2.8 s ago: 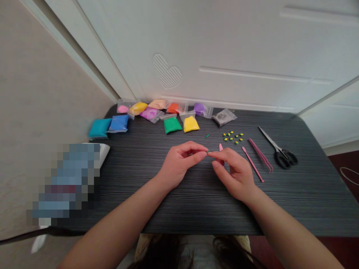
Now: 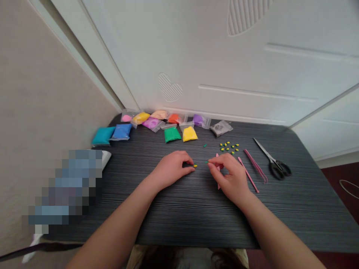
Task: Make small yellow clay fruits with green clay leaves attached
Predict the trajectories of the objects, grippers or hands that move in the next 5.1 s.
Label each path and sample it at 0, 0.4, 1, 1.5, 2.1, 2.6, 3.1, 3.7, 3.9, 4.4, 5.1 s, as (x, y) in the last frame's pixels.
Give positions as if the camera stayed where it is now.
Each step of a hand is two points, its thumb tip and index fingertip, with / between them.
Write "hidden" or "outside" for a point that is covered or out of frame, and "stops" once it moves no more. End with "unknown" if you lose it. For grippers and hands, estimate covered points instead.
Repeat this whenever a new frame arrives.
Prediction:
small green clay leaf piece: (208, 162) (209, 161) (244, 126) (236, 136) (239, 131) (240, 133) (240, 130) (242, 132) (243, 132) (243, 133) (264, 135)
small yellow clay fruit: (195, 166) (197, 163) (236, 114) (236, 126) (238, 136) (238, 135) (238, 135) (239, 137) (240, 136) (241, 138) (261, 141)
left hand: (195, 170)/(194, 167) (196, 164)/(198, 165) (226, 122)/(236, 115) (225, 140)/(235, 133) (223, 142)/(239, 137) (222, 140)/(238, 136) (224, 139)/(239, 136) (228, 139)/(240, 140) (227, 142)/(241, 141) (227, 141)/(240, 140) (256, 144)/(255, 143)
right hand: (211, 166)/(209, 164) (212, 164)/(209, 163) (253, 138)/(256, 127) (244, 149)/(246, 137) (247, 150)/(247, 141) (244, 151)/(246, 140) (244, 153)/(245, 140) (244, 153)/(250, 142) (246, 153)/(254, 133) (247, 152)/(255, 134) (259, 157)/(285, 137)

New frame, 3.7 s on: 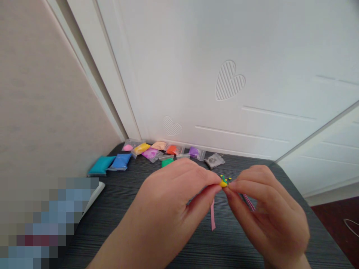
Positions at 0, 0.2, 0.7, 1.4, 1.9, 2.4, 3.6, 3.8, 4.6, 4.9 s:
small green clay leaf piece: (225, 181) (226, 181) (226, 182) (238, 187) (239, 183) stops
small yellow clay fruit: (223, 185) (224, 185) (224, 186) (236, 191) (238, 188) (236, 186) stops
left hand: (215, 188)/(223, 189) (214, 191)/(224, 190) (214, 189)/(223, 189) (232, 194)/(232, 193) (232, 190)/(232, 184) stops
right hand: (230, 196)/(230, 191) (231, 196)/(231, 185) (231, 196)/(231, 186) (240, 201)/(245, 194) (240, 200)/(245, 194) (238, 198)/(242, 190) (243, 193)/(245, 188) (245, 194)/(245, 189) (242, 195)/(244, 188) (241, 196)/(243, 191)

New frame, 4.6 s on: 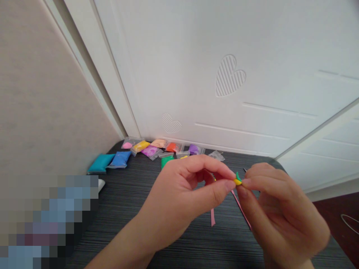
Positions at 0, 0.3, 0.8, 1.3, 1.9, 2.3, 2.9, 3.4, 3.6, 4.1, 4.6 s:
small green clay leaf piece: (238, 177) (238, 177) (237, 175) (237, 176) (235, 175) (235, 175) (235, 176) (235, 176) (235, 176) (249, 182) (236, 186)
small yellow clay fruit: (237, 182) (237, 181) (236, 180) (236, 180) (234, 181) (234, 180) (234, 181) (234, 181) (234, 182) (246, 176) (232, 183)
left hand: (232, 184)/(235, 179) (232, 184)/(235, 179) (231, 183)/(234, 176) (232, 183)/(236, 180) (230, 184)/(234, 179) (229, 183)/(233, 179) (230, 183)/(232, 179) (231, 184)/(233, 181) (229, 182)/(232, 180) (225, 186)/(235, 169) (221, 186)/(238, 181)
right hand: (242, 191)/(244, 184) (241, 192)/(243, 187) (238, 193)/(240, 187) (237, 193)/(239, 186) (237, 191)/(240, 180) (237, 191)/(239, 180) (237, 191)/(239, 179) (238, 193)/(238, 183) (237, 191)/(236, 181) (248, 183)/(244, 180) (236, 186)/(227, 184)

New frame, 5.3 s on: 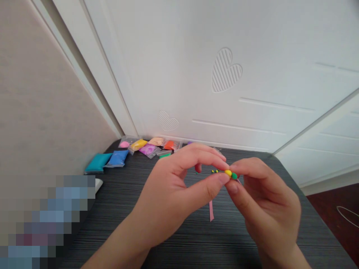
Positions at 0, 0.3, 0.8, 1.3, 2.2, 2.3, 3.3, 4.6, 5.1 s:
small green clay leaf piece: (234, 176) (235, 178) (233, 179) (239, 181) (242, 180) (241, 180) (240, 185) (232, 177) (234, 178)
small yellow clay fruit: (228, 173) (230, 174) (229, 176) (235, 182) (236, 179) (234, 178) (237, 180) (236, 174) (237, 176)
left hand: (223, 179)/(231, 172) (224, 179)/(231, 172) (225, 181)/(230, 172) (226, 182)/(235, 175) (231, 189)/(239, 175) (228, 185)/(238, 173) (232, 190)/(240, 177) (222, 186)/(240, 159) (227, 188)/(239, 158)
right hand: (226, 186)/(229, 172) (228, 186)/(231, 176) (228, 187)/(228, 178) (239, 187)/(235, 180) (243, 186)/(236, 177) (245, 186)/(235, 176) (238, 192)/(245, 178) (236, 181)/(233, 173) (240, 183)/(237, 175)

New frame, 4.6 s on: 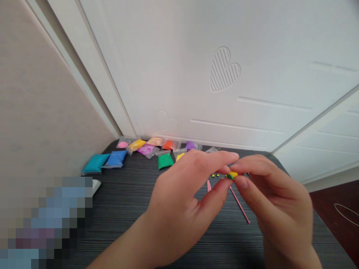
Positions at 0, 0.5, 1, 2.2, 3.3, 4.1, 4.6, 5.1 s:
small green clay leaf piece: (230, 177) (232, 178) (234, 180) (230, 190) (230, 183) (230, 176) (229, 174) (233, 179)
small yellow clay fruit: (234, 174) (236, 176) (238, 180) (233, 192) (234, 186) (233, 174) stops
left hand: (220, 186)/(238, 158) (225, 188)/(237, 158) (236, 189)/(234, 159) (233, 195)/(238, 171) (229, 188)/(235, 177) (229, 177)/(233, 166) (235, 181)/(235, 170) (234, 176)/(236, 169)
right hand: (235, 181)/(232, 173) (238, 183)/(236, 175) (249, 178)/(243, 171) (239, 200)/(234, 196) (240, 196)/(233, 186) (236, 189)/(239, 182) (235, 188)/(236, 183) (234, 188)/(237, 179)

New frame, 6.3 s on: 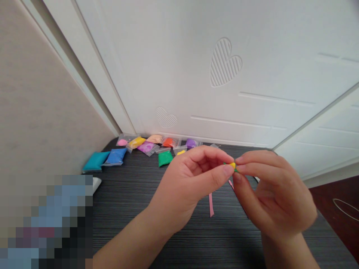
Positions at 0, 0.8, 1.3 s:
small green clay leaf piece: (234, 170) (238, 183) (241, 184)
small yellow clay fruit: (232, 166) (238, 178) (240, 179)
left hand: (235, 170)/(235, 162) (227, 180)/(238, 176) (227, 181)/(247, 178)
right hand: (234, 179)/(238, 170) (241, 190)/(246, 180) (242, 192)/(246, 180)

